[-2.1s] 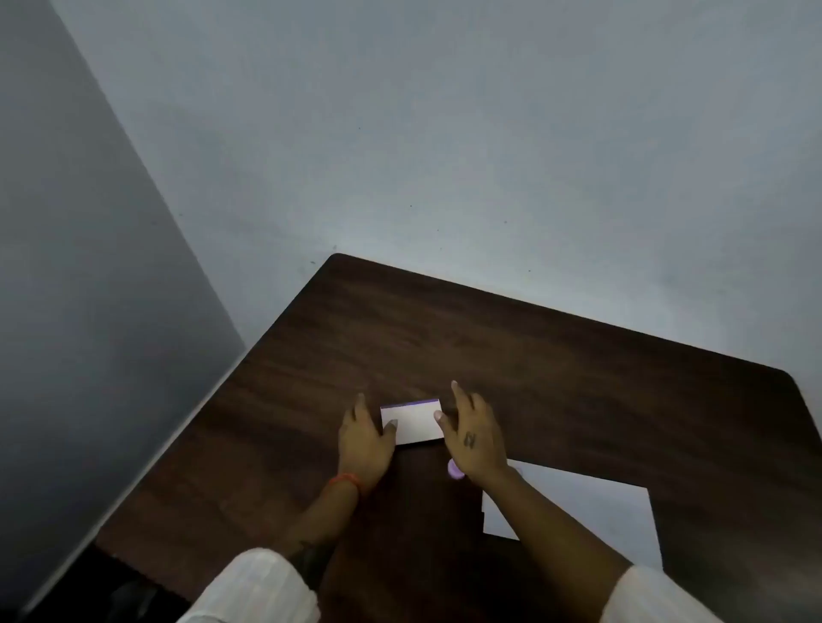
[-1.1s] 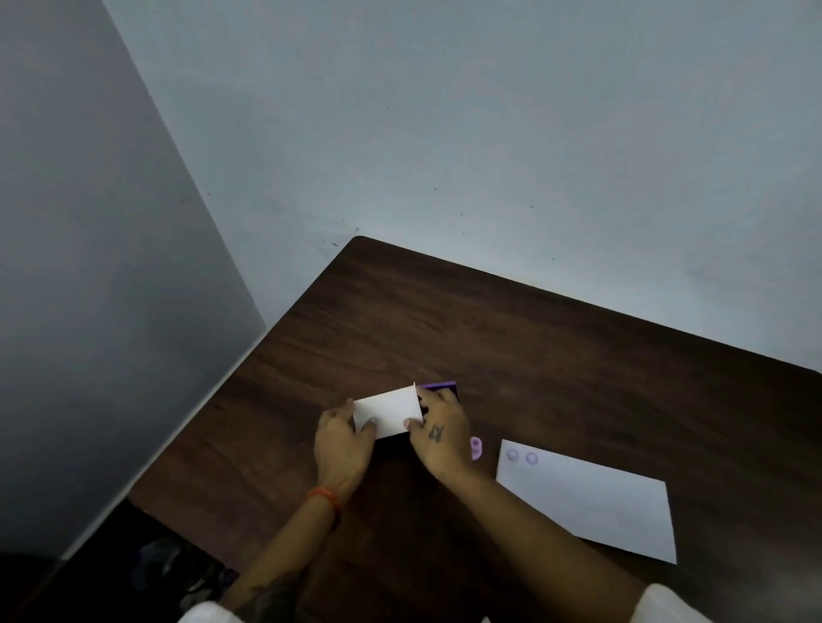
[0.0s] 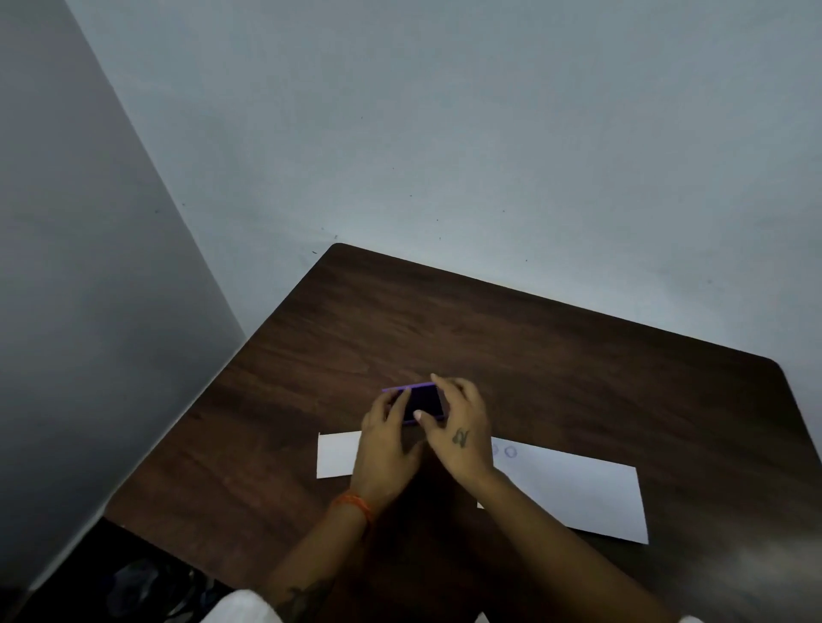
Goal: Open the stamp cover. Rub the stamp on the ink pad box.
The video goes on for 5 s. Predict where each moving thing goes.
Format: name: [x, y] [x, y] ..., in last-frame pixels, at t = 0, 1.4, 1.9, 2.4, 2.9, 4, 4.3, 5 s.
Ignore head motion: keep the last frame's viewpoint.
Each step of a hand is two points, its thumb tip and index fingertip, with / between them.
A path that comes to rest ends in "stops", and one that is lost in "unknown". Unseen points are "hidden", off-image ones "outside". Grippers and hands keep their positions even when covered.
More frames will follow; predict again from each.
small pink stamp: hidden [464, 429] [466, 426] [477, 415] [475, 411] [402, 404] [400, 403] [403, 397]
round pink stamp cap: hidden [451, 434] [453, 431] [447, 449] [440, 458] stops
left hand: [425, 433]/[408, 385] [460, 440]/[455, 426] [460, 438]/[457, 421] [453, 455]/[453, 440] [439, 451]/[435, 429] [400, 422]/[386, 378] stops
right hand: [419, 408]/[434, 371] [458, 429]/[456, 416] [460, 426]/[457, 418] [479, 425]/[473, 414] [479, 423]/[473, 404] [407, 406]/[394, 393] [405, 410]/[396, 386] [409, 406]/[403, 387]

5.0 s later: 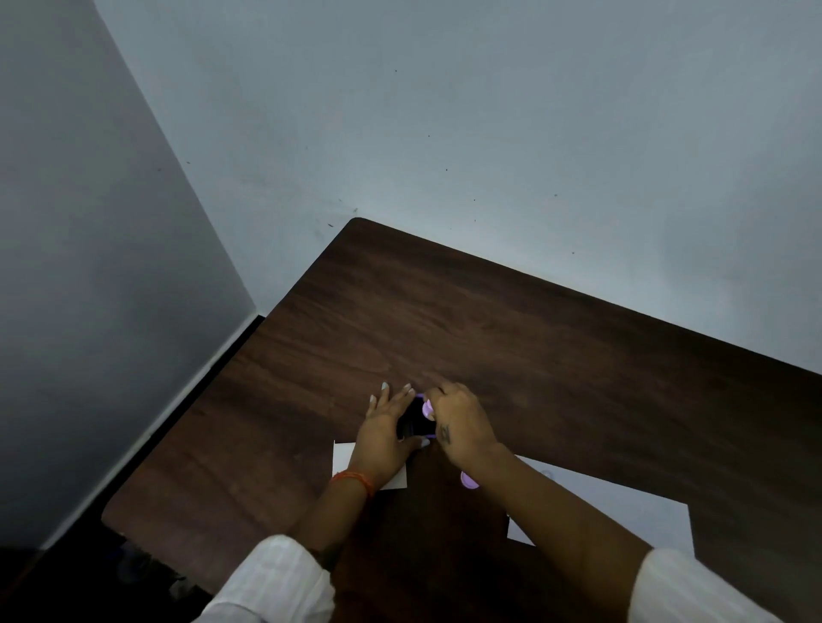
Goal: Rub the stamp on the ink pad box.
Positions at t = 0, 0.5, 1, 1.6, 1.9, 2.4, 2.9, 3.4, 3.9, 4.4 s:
small pink stamp: [429, 409] [434, 403] [440, 413] [442, 406] [442, 404] [447, 414] [444, 414] [446, 407] [447, 391] [438, 396]
left hand: [424, 432]/[413, 382] [423, 432]/[412, 381] [422, 433]/[410, 381] [420, 433]/[409, 381] [419, 433]/[407, 382] [417, 431]/[406, 380] [417, 431]/[405, 379] [413, 429]/[401, 378] [408, 426]/[398, 375] [404, 424]/[393, 373]
right hand: [435, 416]/[428, 394] [442, 396]/[445, 398] [438, 406]/[436, 406] [444, 397]/[441, 396] [443, 394]/[443, 396] [445, 410]/[444, 412] [443, 407]/[439, 403] [446, 398]/[441, 395] [450, 385]/[452, 400] [439, 393]/[435, 384]

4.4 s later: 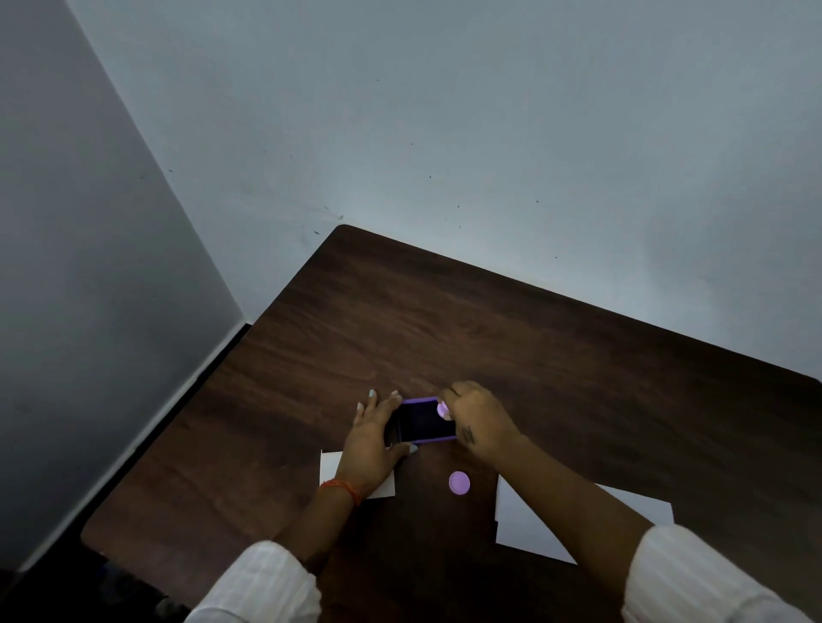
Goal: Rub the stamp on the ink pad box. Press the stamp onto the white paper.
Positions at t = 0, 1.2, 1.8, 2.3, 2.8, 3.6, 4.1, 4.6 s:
small pink stamp: [444, 410] [443, 425] [469, 402] [582, 458] [643, 490] [582, 490] stops
left hand: [412, 439]/[398, 388] [412, 437]/[399, 386] [413, 438]/[398, 386] [449, 438]/[431, 385] [559, 522]/[547, 452] stops
right hand: [445, 407]/[441, 398] [440, 413]/[438, 406] [462, 407]/[462, 394] [581, 466]/[576, 456] [633, 490]/[630, 480] [579, 494]/[576, 471] [573, 497]/[572, 470] [580, 498]/[568, 470]

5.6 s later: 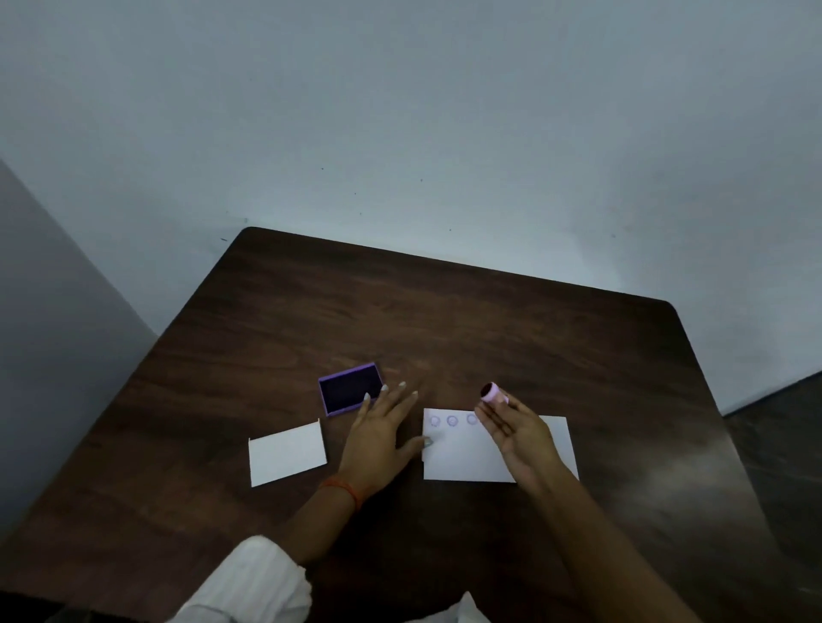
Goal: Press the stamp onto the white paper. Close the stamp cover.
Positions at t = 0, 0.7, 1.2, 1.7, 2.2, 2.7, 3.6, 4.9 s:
small pink stamp: [495, 394] [472, 442] [446, 436] [409, 439] [401, 446] [402, 447] [397, 442] hidden
left hand: [427, 433]/[416, 383] [385, 447]/[379, 420] [401, 453]/[399, 430] [398, 454]/[401, 426] [391, 460]/[390, 440] [391, 459]/[391, 437] [388, 455]/[385, 430] [284, 430]/[272, 405]
right hand: [491, 398]/[484, 391] [470, 446]/[460, 438] [442, 439]/[442, 427] [402, 432]/[400, 422] [391, 444]/[388, 438] [390, 444]/[392, 438] [394, 437]/[393, 430] [325, 423]/[334, 391]

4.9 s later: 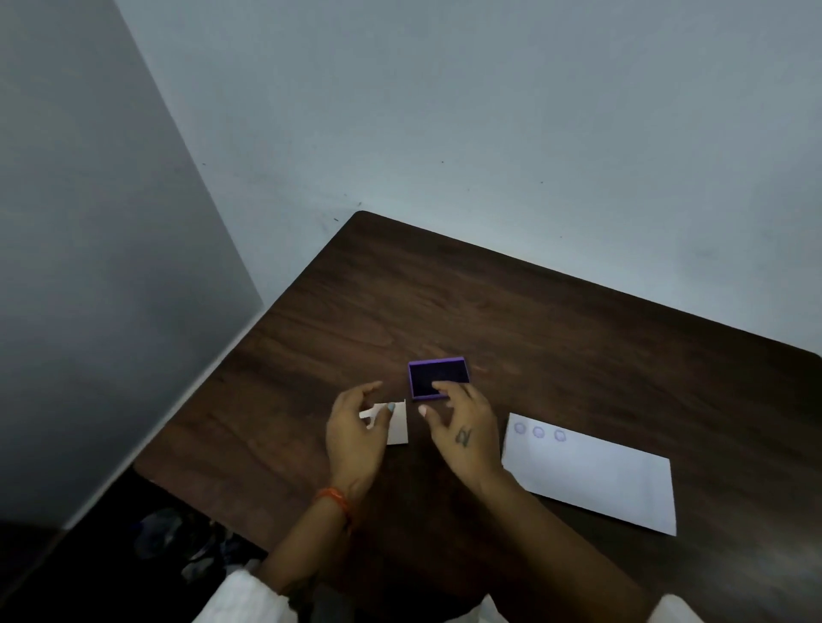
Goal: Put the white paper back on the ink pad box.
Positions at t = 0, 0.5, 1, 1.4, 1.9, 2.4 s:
small white paper card: [379, 423] [375, 424] [409, 394] [439, 386] stops
left hand: [387, 405]/[379, 380] [367, 429]/[340, 402] [395, 402]/[372, 377] [431, 395]/[408, 372] [441, 398]/[413, 375] [432, 394]/[415, 376]
right hand: [423, 407]/[434, 379] [399, 426]/[405, 408] [431, 396]/[442, 371] [459, 385]/[470, 367] stops

